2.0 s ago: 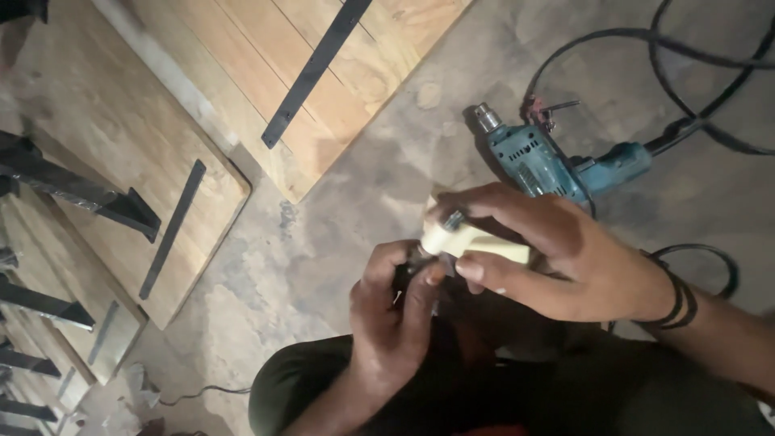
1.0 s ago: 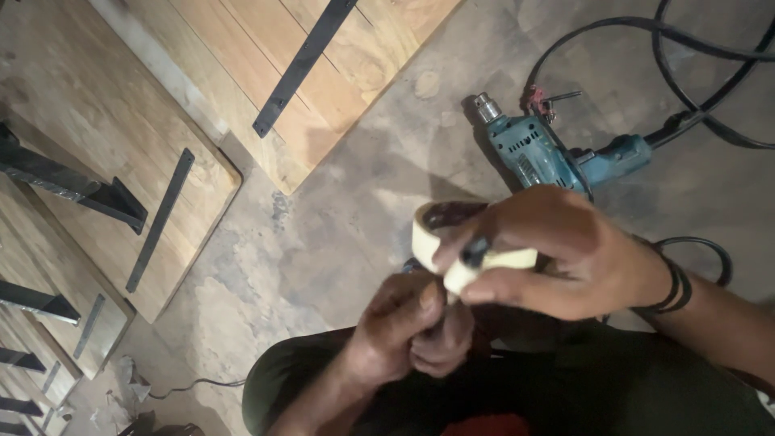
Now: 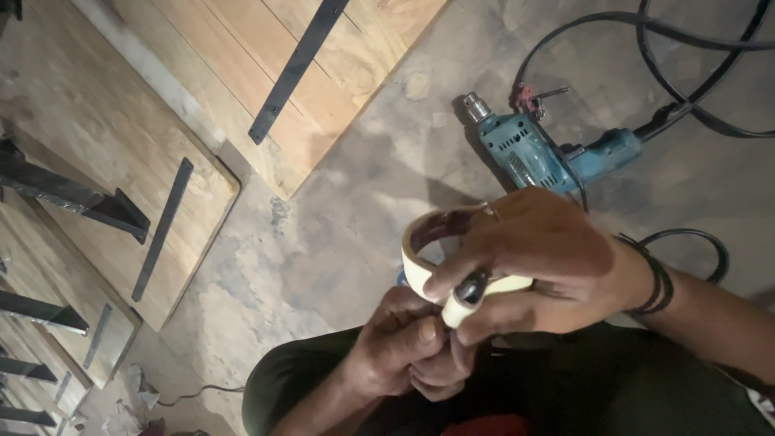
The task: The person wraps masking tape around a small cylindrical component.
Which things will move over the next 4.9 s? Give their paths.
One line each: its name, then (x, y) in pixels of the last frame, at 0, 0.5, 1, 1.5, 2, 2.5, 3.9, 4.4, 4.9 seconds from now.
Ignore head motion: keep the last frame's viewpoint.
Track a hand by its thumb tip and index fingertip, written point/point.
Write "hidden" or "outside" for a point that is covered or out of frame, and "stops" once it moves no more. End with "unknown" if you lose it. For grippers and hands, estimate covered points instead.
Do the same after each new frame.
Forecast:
roll of masking tape: (463, 253) (467, 228) (472, 227) (465, 249) (472, 226) (468, 224) (470, 228) (469, 236) (466, 228)
small cylindrical metal bit: (458, 308) (435, 240) (447, 260) (461, 306) (435, 244) (438, 257) (442, 264) (451, 273) (428, 252)
left hand: (425, 327)/(462, 347) (429, 264)/(422, 249) (431, 294)/(451, 304) (429, 327)/(459, 353) (428, 264)/(414, 241) (426, 282)/(434, 275) (429, 293)/(446, 300) (426, 292)/(449, 322) (425, 276)/(427, 265)
right hand: (467, 332)/(448, 284) (448, 257)/(434, 219) (464, 279)/(445, 237) (479, 329)/(449, 283) (455, 267)/(437, 224) (463, 280)/(433, 232) (461, 289)/(438, 246) (468, 295)/(446, 263) (449, 271)/(429, 234)

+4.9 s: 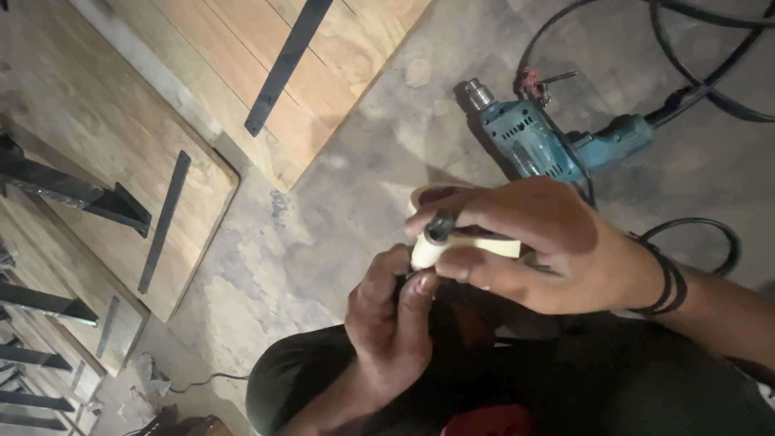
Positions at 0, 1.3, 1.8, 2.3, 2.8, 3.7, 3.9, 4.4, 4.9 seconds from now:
roll of masking tape: (466, 225) (467, 220) (470, 228) (470, 209) (465, 224) (463, 220) (464, 223) (463, 232) (468, 210)
small cylindrical metal bit: (427, 248) (428, 240) (451, 262) (445, 216) (435, 254) (430, 241) (430, 246) (448, 272) (435, 223)
left hand: (424, 273)/(427, 262) (427, 269)/(426, 251) (426, 291)/(461, 311) (428, 248)/(432, 239) (426, 281)/(441, 282) (431, 262)/(420, 237) (427, 272)/(435, 260) (425, 298)/(458, 322) (428, 247)/(418, 228)
right hand: (449, 272)/(427, 232) (454, 264)/(435, 223) (469, 284)/(442, 246) (450, 256)/(434, 223) (455, 278)/(429, 234) (439, 256)/(428, 221) (449, 267)/(430, 229) (462, 298)/(439, 254) (448, 244)/(438, 210)

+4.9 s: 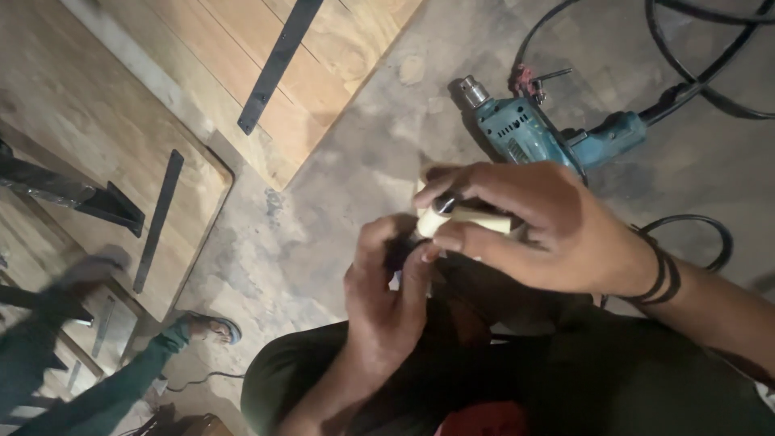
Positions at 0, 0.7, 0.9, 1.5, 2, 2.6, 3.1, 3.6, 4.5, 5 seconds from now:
roll of masking tape: (465, 207) (469, 229) (466, 241) (464, 225) (457, 231) (467, 230) (469, 250) (469, 222) (479, 214) (485, 215)
small cylindrical metal bit: (432, 220) (456, 274) (463, 294) (436, 245) (458, 279) (453, 266) (467, 310) (428, 248) (409, 251) (422, 231)
left hand: (425, 245)/(415, 225) (421, 296)/(450, 312) (424, 308)/(459, 338) (427, 276)/(422, 260) (428, 300)/(456, 324) (441, 292)/(432, 273) (433, 325)/(461, 352) (426, 269)/(425, 257) (412, 276)/(397, 252) (402, 268)/(401, 242)
right hand: (445, 241)/(435, 207) (474, 298)/(450, 257) (476, 327)/(449, 279) (456, 270)/(424, 229) (469, 304)/(442, 260) (462, 291)/(456, 257) (485, 344)/(456, 291) (451, 271)/(430, 227) (452, 271)/(445, 243) (471, 273)/(462, 251)

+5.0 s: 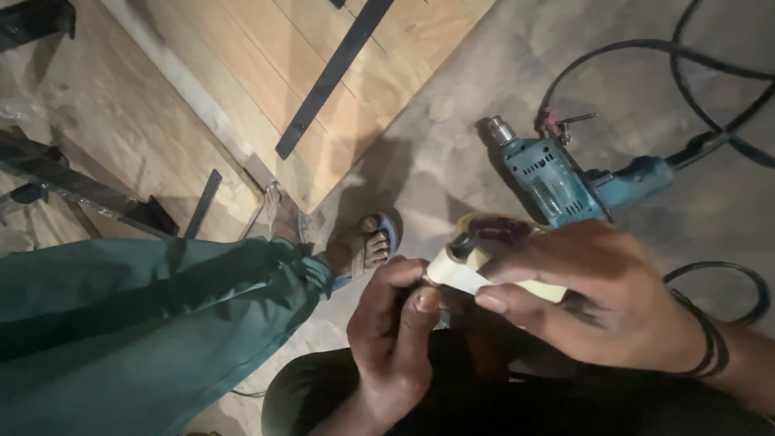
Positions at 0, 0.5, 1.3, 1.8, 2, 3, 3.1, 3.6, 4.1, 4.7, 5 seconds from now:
roll of masking tape: (509, 256) (497, 252) (485, 246) (499, 245) (492, 246) (488, 254) (492, 256) (495, 239) (495, 253) (492, 238) (489, 248)
small cylindrical metal bit: (447, 265) (444, 288) (454, 290) (472, 273) (478, 281) (473, 293) (478, 298) (468, 256) (469, 286) (468, 257) (461, 263)
left hand: (427, 299)/(427, 274) (421, 315)/(421, 290) (421, 294)/(455, 329) (452, 306)/(450, 287) (446, 308)/(468, 316) (459, 316)/(472, 316) (459, 320)/(477, 325) (453, 279)/(448, 263) (456, 306)/(470, 315) (453, 276)/(450, 272) (443, 290)/(443, 279)
right hand: (493, 309)/(486, 287) (494, 299)/(482, 283) (476, 297)/(458, 262) (484, 292)/(465, 255) (486, 309)/(468, 264) (486, 311)/(465, 277) (487, 318)/(468, 285) (479, 290)/(463, 261) (481, 306)/(459, 266) (479, 288)/(465, 260) (474, 290)/(456, 254)

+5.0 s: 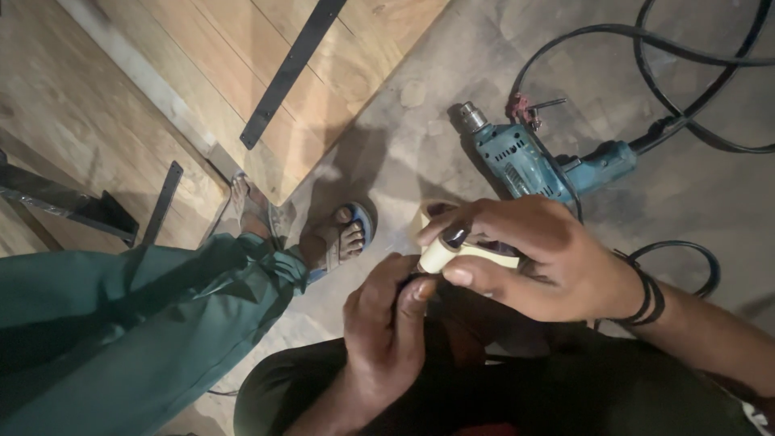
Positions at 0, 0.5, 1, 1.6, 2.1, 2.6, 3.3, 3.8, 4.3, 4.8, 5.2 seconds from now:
roll of masking tape: (467, 237) (465, 243) (473, 235) (486, 247) (495, 237) (477, 225) (473, 247) (477, 233) (472, 248) (480, 245) (480, 242)
small cylindrical metal bit: (438, 253) (453, 277) (413, 243) (419, 243) (422, 259) (435, 264) (450, 276) (442, 254) (448, 274) (444, 268) (457, 277)
left hand: (420, 281)/(421, 270) (418, 295)/(443, 323) (402, 277)/(391, 261) (404, 268)/(385, 253) (407, 289)/(396, 270) (415, 295)/(435, 302) (433, 300)/(464, 331) (429, 284)/(439, 279) (419, 298)/(443, 321) (430, 288)/(430, 276) (431, 298)/(454, 320)
right hand: (453, 281)/(434, 244) (463, 302)/(445, 268) (463, 273)/(448, 247) (485, 290)/(467, 265) (483, 279)/(471, 255) (474, 259)/(462, 239) (469, 287)/(463, 244) (462, 273)/(458, 243) (460, 293)/(445, 259) (460, 292)/(441, 258) (466, 298)/(453, 262)

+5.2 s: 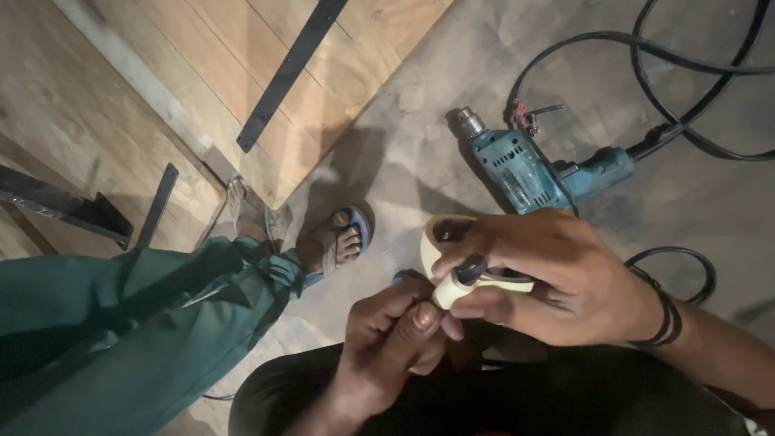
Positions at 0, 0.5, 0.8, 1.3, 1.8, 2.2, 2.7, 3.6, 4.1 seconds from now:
small cylindrical metal bit: (453, 288) (445, 262) (451, 273) (448, 270) (445, 269) (455, 278) (441, 269) (442, 275) (452, 295)
left hand: (426, 309)/(449, 331) (433, 286)/(422, 264) (435, 305)/(444, 301) (426, 302)/(438, 307) (424, 298)/(442, 306) (425, 301)/(444, 324) (433, 299)/(445, 297) (429, 301)/(437, 287) (418, 313)/(451, 339)
right hand: (462, 311)/(448, 274) (458, 278)/(446, 245) (461, 292)/(443, 258) (456, 295)/(443, 266) (460, 291)/(444, 259) (461, 299)/(447, 264) (458, 285)/(442, 256) (462, 303)/(454, 265) (462, 320)/(449, 278)

